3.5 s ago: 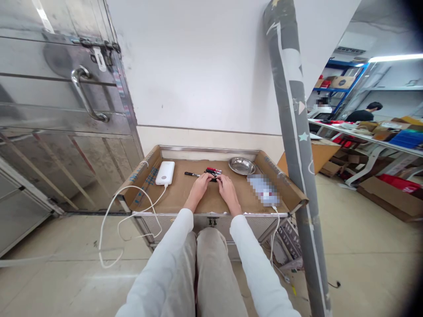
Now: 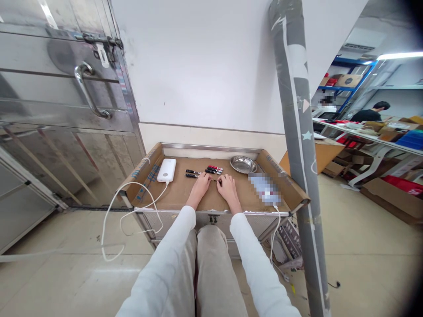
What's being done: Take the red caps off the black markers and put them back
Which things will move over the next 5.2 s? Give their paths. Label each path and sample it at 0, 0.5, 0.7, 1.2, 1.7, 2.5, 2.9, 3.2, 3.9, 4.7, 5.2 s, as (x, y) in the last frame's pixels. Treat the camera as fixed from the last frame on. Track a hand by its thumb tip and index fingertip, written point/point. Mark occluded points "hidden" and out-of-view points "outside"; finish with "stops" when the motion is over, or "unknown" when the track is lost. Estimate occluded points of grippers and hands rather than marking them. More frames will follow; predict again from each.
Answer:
black marker: (212, 172) (212, 172) (212, 172) (219, 177) (208, 175) (191, 176) stops
black marker: (215, 170) (215, 170) (215, 170) (215, 170) (215, 170) (215, 170) (215, 170) (215, 170) (215, 169) (211, 177) (195, 176)
left hand: (209, 179)/(212, 180) (213, 180)/(215, 180) (212, 178)/(217, 173) (218, 181)/(217, 180) (210, 177)/(209, 176) (198, 180)/(204, 176) (209, 178)/(211, 180) (214, 178)/(214, 179) (213, 176)/(219, 169) (211, 179)/(212, 177) (197, 178)/(199, 176)
right hand: (219, 181)/(219, 182) (218, 181)/(217, 181) (219, 180)/(218, 180) (226, 178)/(225, 177) (217, 182)/(213, 170) (222, 177)/(220, 174) (219, 178)/(218, 179) (219, 178)/(219, 179) (221, 177)/(220, 176) (216, 183)/(213, 171) (221, 179)/(218, 174)

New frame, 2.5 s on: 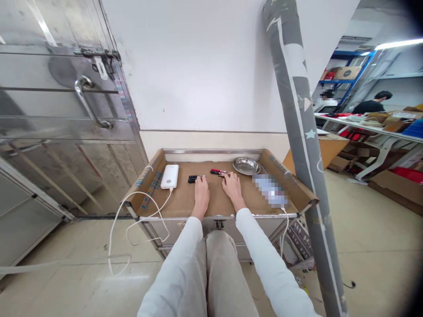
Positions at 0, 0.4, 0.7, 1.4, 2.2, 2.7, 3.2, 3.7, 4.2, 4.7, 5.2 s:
black marker: (217, 173) (217, 173) (217, 173) (219, 173) (216, 182) (199, 181) (197, 183) stops
left hand: (202, 184)/(207, 180) (213, 181)/(215, 183) (217, 181)/(218, 183) (217, 179)/(223, 172) (215, 182)/(216, 181) (201, 183)/(202, 181) (208, 183)/(213, 182) (213, 182)/(213, 182) (216, 180)/(219, 180) (218, 180)/(221, 180) (221, 178)/(223, 171)

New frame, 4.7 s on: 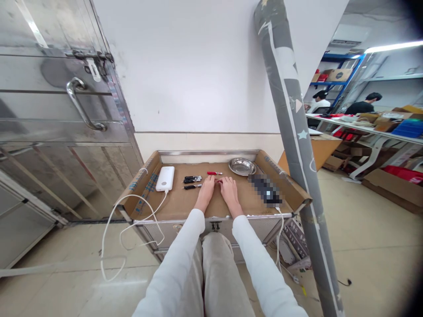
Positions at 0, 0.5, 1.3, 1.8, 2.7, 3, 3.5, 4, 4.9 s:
red-capped marker: (215, 173) (217, 173) (216, 180) (199, 184) (191, 184) (191, 184) (194, 183) (203, 182) (212, 178)
left hand: (214, 181)/(217, 181) (217, 179)/(219, 172) (213, 183)/(214, 181) (201, 187)/(200, 185) (212, 187)/(213, 188) (212, 187)/(212, 189) (196, 187)/(194, 182) (198, 186)/(200, 181) (212, 179)/(213, 175)

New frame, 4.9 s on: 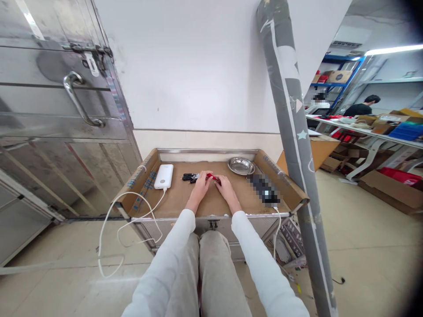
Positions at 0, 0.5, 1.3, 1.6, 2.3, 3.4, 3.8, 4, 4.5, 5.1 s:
black marker: (193, 181) (193, 181) (193, 181) (193, 181) (199, 183) (211, 183) (206, 179) (201, 178) (212, 183) (213, 183)
left hand: (211, 177)/(212, 174) (205, 175)/(207, 174) (213, 182)/(212, 182) (211, 180)/(210, 179) (198, 182)/(199, 181) (213, 182)/(213, 179) (208, 178)/(208, 174) (202, 176)/(202, 172) (211, 183)/(214, 182) (212, 184)/(212, 184)

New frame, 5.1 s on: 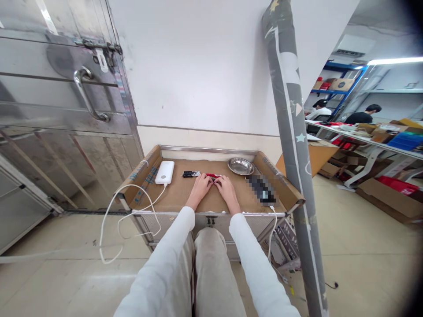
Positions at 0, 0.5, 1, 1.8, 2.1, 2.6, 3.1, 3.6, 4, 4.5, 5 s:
black marker: (190, 176) (190, 176) (191, 177) (194, 177) (210, 179) (210, 180) (210, 177) (205, 175) (211, 178) (211, 178) (214, 182)
left hand: (211, 182)/(212, 182) (210, 180)/(210, 181) (195, 178)/(197, 175) (198, 177)/(198, 177) (213, 181)/(213, 177) (214, 180)/(211, 177) (208, 175)/(208, 171) (206, 174)/(206, 170) (206, 174)/(206, 171) (207, 176)/(209, 174) (207, 182)/(213, 180)
right hand: (216, 182)/(214, 183) (222, 182)/(218, 182) (221, 182)/(218, 183) (221, 182)/(217, 176) (217, 182)/(212, 174) (216, 182)/(211, 179) (217, 184)/(213, 178) (216, 182)/(214, 180) (220, 180)/(218, 178) (215, 183)/(213, 184) (216, 182)/(212, 182)

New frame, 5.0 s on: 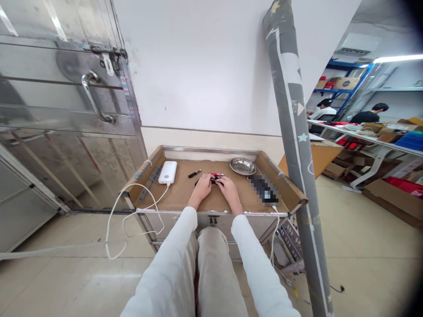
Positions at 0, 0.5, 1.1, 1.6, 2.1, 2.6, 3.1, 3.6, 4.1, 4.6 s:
black marker: (196, 182) (196, 182) (196, 182) (197, 179) (198, 177) (213, 181) (214, 178) (211, 178) (216, 183) (215, 183)
left hand: (209, 182)/(215, 180) (213, 183)/(216, 183) (214, 184)/(216, 183) (212, 183)/(210, 182) (202, 179)/(200, 177) (217, 181)/(218, 177) (212, 177)/(213, 172) (206, 175)/(208, 171) (215, 185)/(218, 182) (212, 183)/(215, 181)
right hand: (218, 182)/(214, 182) (220, 182)/(217, 181) (219, 183)/(215, 179) (222, 182)/(219, 182) (225, 183)/(222, 183) (222, 181)/(217, 175) (219, 182)/(216, 178) (218, 181)/(216, 179) (225, 178)/(221, 176) (218, 184)/(214, 181)

